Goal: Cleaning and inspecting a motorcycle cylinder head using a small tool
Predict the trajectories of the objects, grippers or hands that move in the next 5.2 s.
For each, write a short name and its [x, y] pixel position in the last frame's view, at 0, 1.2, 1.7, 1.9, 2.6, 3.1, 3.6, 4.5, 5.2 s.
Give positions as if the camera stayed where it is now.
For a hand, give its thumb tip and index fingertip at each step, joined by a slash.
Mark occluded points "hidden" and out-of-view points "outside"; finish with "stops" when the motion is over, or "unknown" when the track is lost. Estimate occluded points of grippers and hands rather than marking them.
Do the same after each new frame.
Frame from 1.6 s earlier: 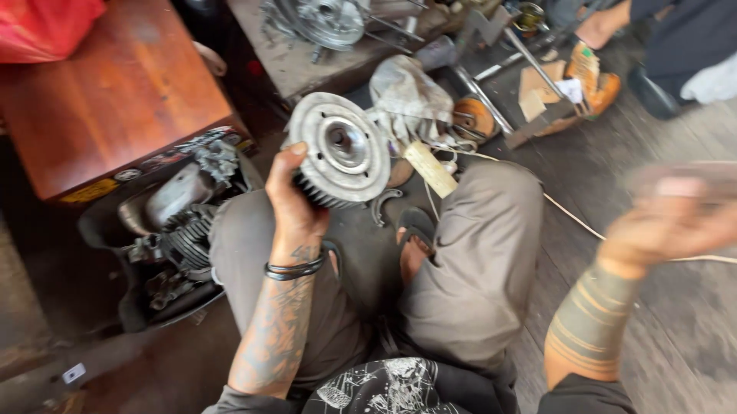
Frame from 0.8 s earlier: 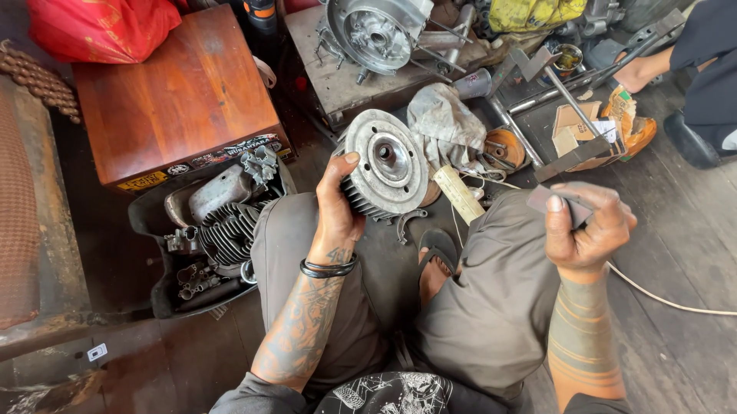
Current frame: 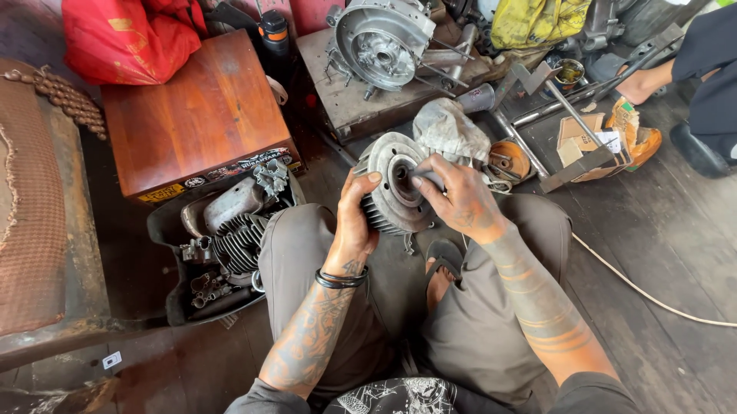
folded piece of sandpaper: [425, 179] [437, 182] [439, 181] [436, 185] [511, 173] [519, 176] [522, 179] [528, 180] [527, 182]
right hand: [417, 177]/[417, 169] [426, 184]/[430, 177] [427, 183]/[430, 176] [429, 184]/[432, 177] [509, 159]/[522, 156] [520, 162]/[529, 162] [522, 165]/[534, 161] [528, 168]/[536, 164] [530, 170]/[537, 164]

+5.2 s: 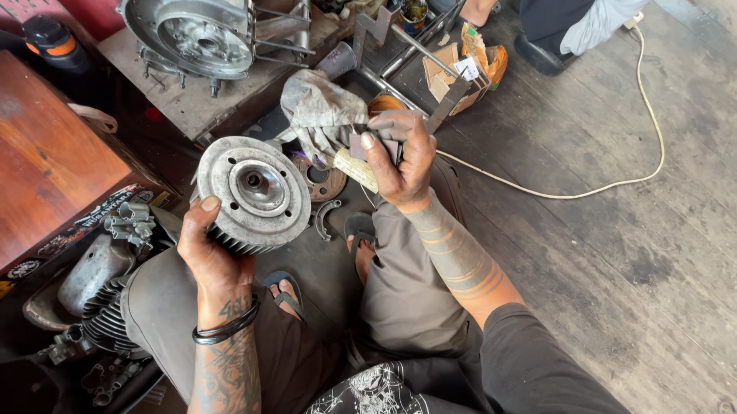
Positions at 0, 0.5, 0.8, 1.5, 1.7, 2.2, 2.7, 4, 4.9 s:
finned metal cylinder head: [251, 193] [267, 194] [264, 194] [261, 193] [263, 192] [262, 195] [263, 198] [268, 194] [263, 192]
folded piece of sandpaper: [373, 146] [291, 175] [285, 178] [286, 178] [286, 176] [284, 184] [284, 189] [293, 173] [287, 173]
left hand: [212, 198]/[215, 188] [237, 199]/[236, 181] [228, 196]/[238, 182] [228, 200]/[234, 191] [227, 199]/[233, 192] [227, 199]/[233, 190] [227, 195]/[233, 191] [232, 194]/[239, 187] [232, 190]/[239, 187]
right hand: [370, 133]/[375, 124] [285, 176]/[287, 164] [286, 173]/[283, 169] [288, 168]/[285, 166] [289, 165]/[285, 166] [289, 173]/[287, 169] [284, 177]/[284, 174] [292, 169]/[289, 167] [284, 174]/[283, 169]

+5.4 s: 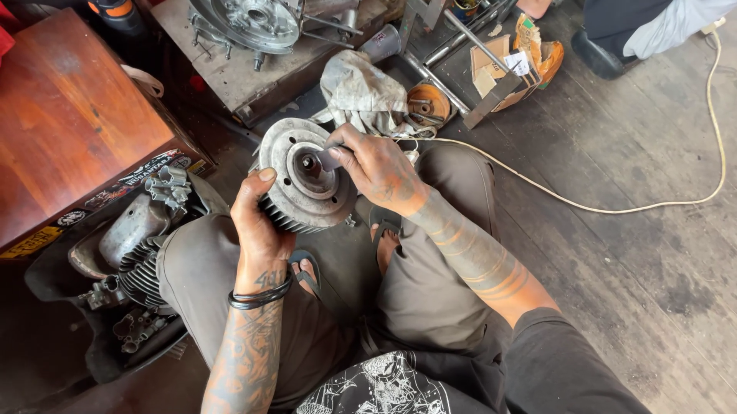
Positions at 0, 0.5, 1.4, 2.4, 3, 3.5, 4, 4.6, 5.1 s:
finned metal cylinder head: [305, 176] [304, 173] [304, 171] [305, 176] [301, 175] [296, 174] [306, 194] [287, 274] [229, 287]
folded piece of sandpaper: [330, 158] [329, 158] [328, 162] [329, 169] [343, 161] [330, 167] [342, 176] [416, 173] [495, 157]
left hand: [273, 172]/[278, 170] [275, 170]/[280, 169] [273, 171]/[276, 173] [271, 175]/[275, 175] [285, 182]/[271, 153] [277, 174]/[275, 157] [283, 192]/[282, 172] [261, 285]/[258, 249] [178, 332]/[180, 266]
right hand: [329, 155]/[326, 151] [332, 154]/[328, 149] [330, 153]/[326, 151] [333, 159]/[330, 155] [340, 164]/[336, 148] [328, 177]/[325, 159] [339, 188]/[340, 169] [411, 179]/[414, 167] [496, 152]/[498, 157]

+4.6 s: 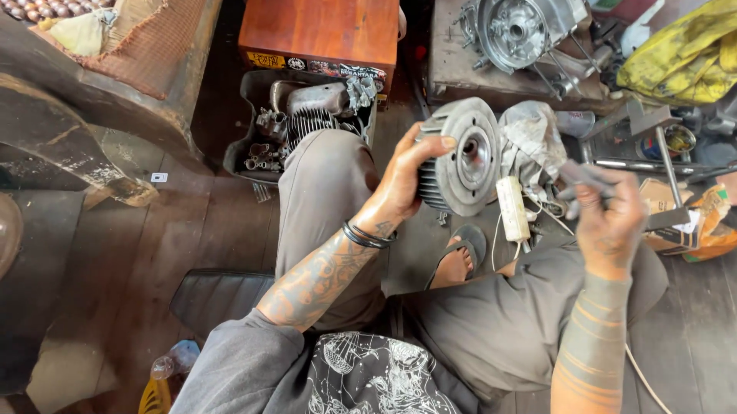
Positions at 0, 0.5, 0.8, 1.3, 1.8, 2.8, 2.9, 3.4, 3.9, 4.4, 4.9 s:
finned metal cylinder head: [459, 156] [461, 110] [489, 72] [541, 69] [514, 93] [513, 105] [515, 106] [516, 113] [522, 112] [522, 113] [528, 101]
folded piece of sandpaper: [585, 179] [661, 214] [724, 211] [690, 158] [697, 18] [550, 87] [547, 92] [542, 114] [545, 123] stops
left hand: [448, 143]/[453, 129] [428, 101]/[444, 79] [462, 61]/[475, 37] [501, 48]/[525, 48] [481, 63]/[507, 66] [495, 100]/[488, 80] [498, 101]/[492, 84] [502, 93]/[499, 96] [512, 86]/[510, 95] [513, 84]/[514, 97] [537, 101]/[520, 86]
right hand: [578, 180]/[586, 175] [667, 209]/[663, 217] [725, 205]/[733, 210] [679, 161]/[690, 145] [711, 16]/[697, 10] [559, 94]/[557, 81] [551, 99]/[550, 92] [548, 117]/[550, 113] [543, 125]/[545, 116] [545, 128]/[545, 126] [544, 129]/[548, 125]

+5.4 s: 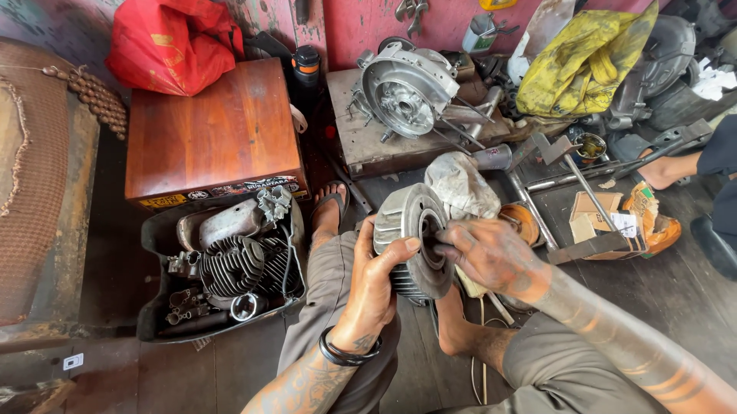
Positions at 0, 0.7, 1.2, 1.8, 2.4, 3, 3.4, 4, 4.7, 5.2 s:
finned metal cylinder head: [412, 240] [415, 246] [413, 246] [426, 248] [429, 252] [419, 250] [413, 262] [379, 282] [368, 263] [367, 260]
folded piece of sandpaper: [438, 241] [442, 232] [438, 236] [444, 239] [456, 241] [442, 239] [423, 257] [413, 252] [401, 247] [401, 241]
left hand: [418, 241]/[401, 220] [412, 243]/[399, 224] [405, 242]/[394, 224] [407, 255]/[396, 228] [408, 271]/[399, 241] [399, 272]/[392, 219] [418, 303]/[383, 258] [389, 331]/[343, 278] [373, 291]/[349, 254] [371, 287]/[349, 252]
right hand: [442, 247]/[446, 238] [448, 238]/[451, 232] [441, 241]/[445, 236] [452, 248]/[452, 242] [461, 243]/[455, 233] [450, 246]/[441, 233] [431, 262]/[419, 246] [399, 275]/[385, 262] [414, 254]/[405, 243] [414, 246]/[409, 236]

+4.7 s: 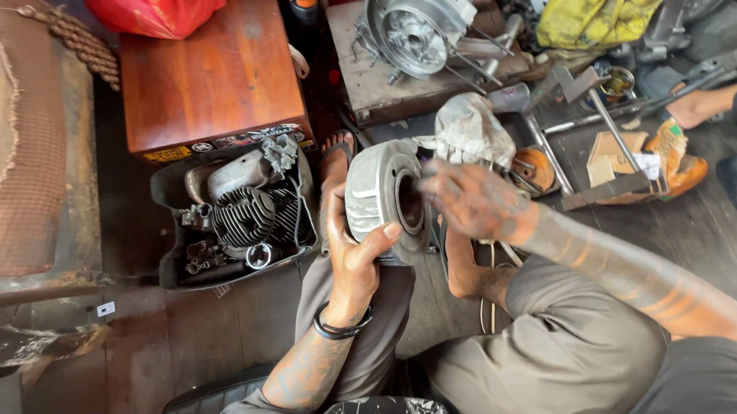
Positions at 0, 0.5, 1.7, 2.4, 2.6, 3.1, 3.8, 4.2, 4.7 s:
folded piece of sandpaper: [419, 187] [419, 181] [425, 185] [426, 188] [425, 191] [432, 188] [433, 188] [432, 197] [436, 187]
left hand: [394, 229]/[367, 194] [391, 225]/[366, 192] [405, 222]/[380, 188] stops
right hand: [433, 194]/[423, 183] [432, 186]/[427, 176] [441, 192]/[432, 183] [435, 194]/[432, 188] [434, 194]/[431, 189] [440, 189]/[431, 186] [441, 190]/[435, 187] [441, 192]/[436, 188] [446, 185]/[443, 180]

